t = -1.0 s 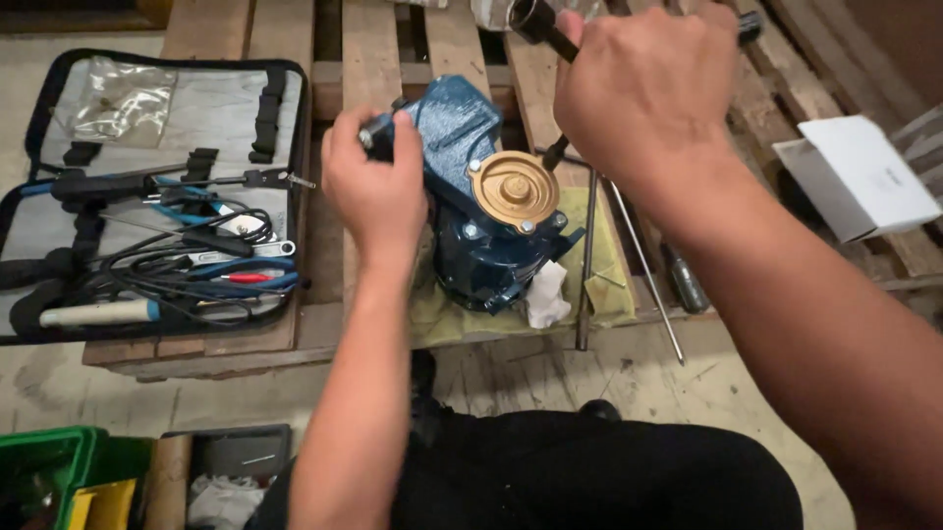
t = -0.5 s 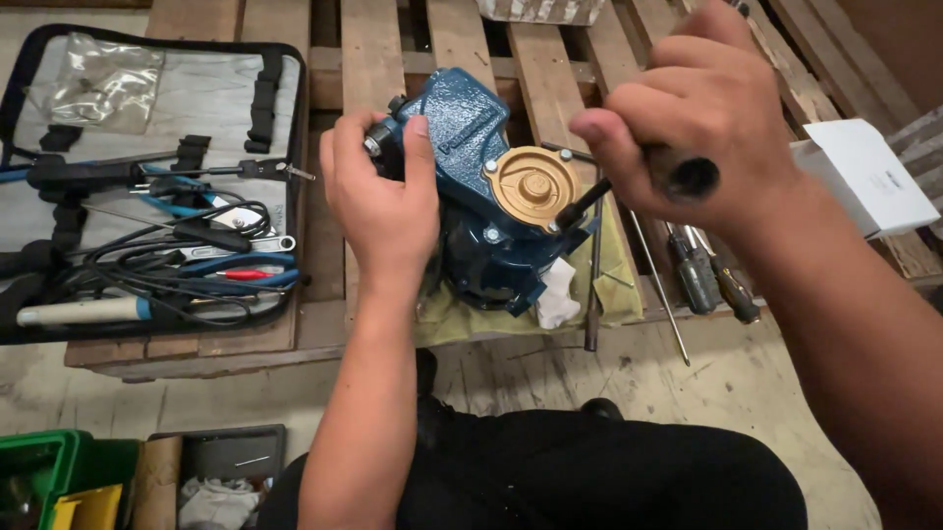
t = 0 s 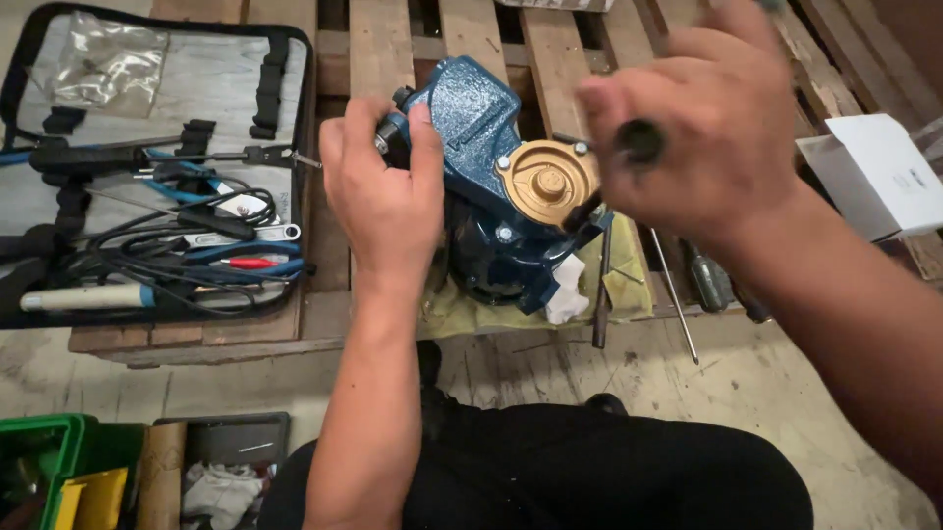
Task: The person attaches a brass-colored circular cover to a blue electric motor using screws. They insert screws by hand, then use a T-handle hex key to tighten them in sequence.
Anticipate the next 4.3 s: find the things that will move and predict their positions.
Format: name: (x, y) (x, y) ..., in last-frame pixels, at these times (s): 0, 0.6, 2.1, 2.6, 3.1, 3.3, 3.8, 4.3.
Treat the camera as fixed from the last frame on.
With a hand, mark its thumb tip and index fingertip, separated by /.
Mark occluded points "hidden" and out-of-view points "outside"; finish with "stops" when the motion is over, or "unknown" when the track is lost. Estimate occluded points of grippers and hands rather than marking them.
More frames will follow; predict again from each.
black T-handle socket wrench: (631, 153) (631, 136) (528, 82) (652, 119) (721, 140) (741, 146) (607, 207) (612, 271)
blue electric pump motor with brass cover: (498, 188) (499, 192) (480, 199) (493, 194) (499, 196) (511, 198) (518, 186) (541, 188)
left hand: (420, 114)/(397, 111) (424, 124)/(389, 128) (421, 140)/(390, 147) (429, 147)/(393, 138) (427, 149)/(391, 140) (432, 150)/(393, 139) (433, 132)/(410, 134) (474, 129)/(470, 113)
right hand: (585, 95)/(616, 140) (619, 42)/(652, 98) outside/(539, 17) unknown

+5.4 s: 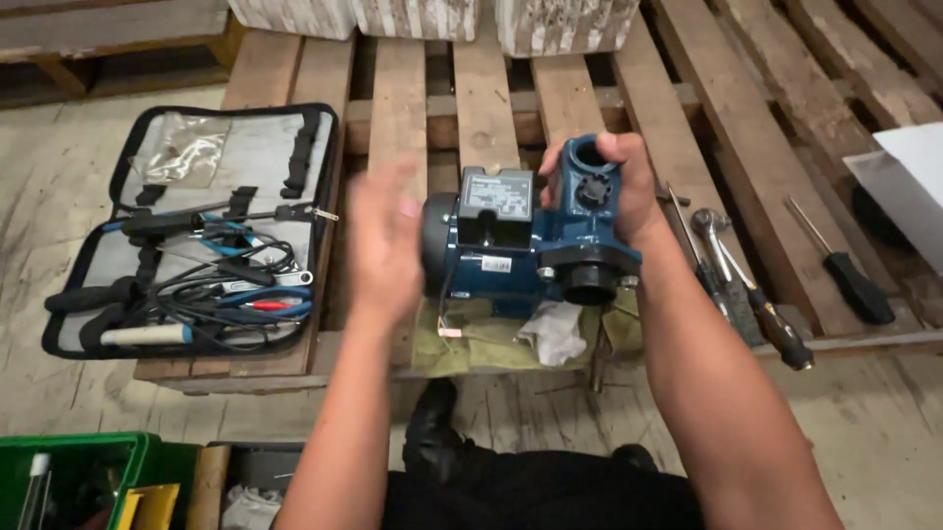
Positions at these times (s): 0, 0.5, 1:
left hand: (409, 203)/(418, 166) (440, 236)/(444, 208) (444, 245)/(444, 215)
right hand: (607, 136)/(541, 162) (646, 148)/(609, 124) (638, 228)/(614, 164)

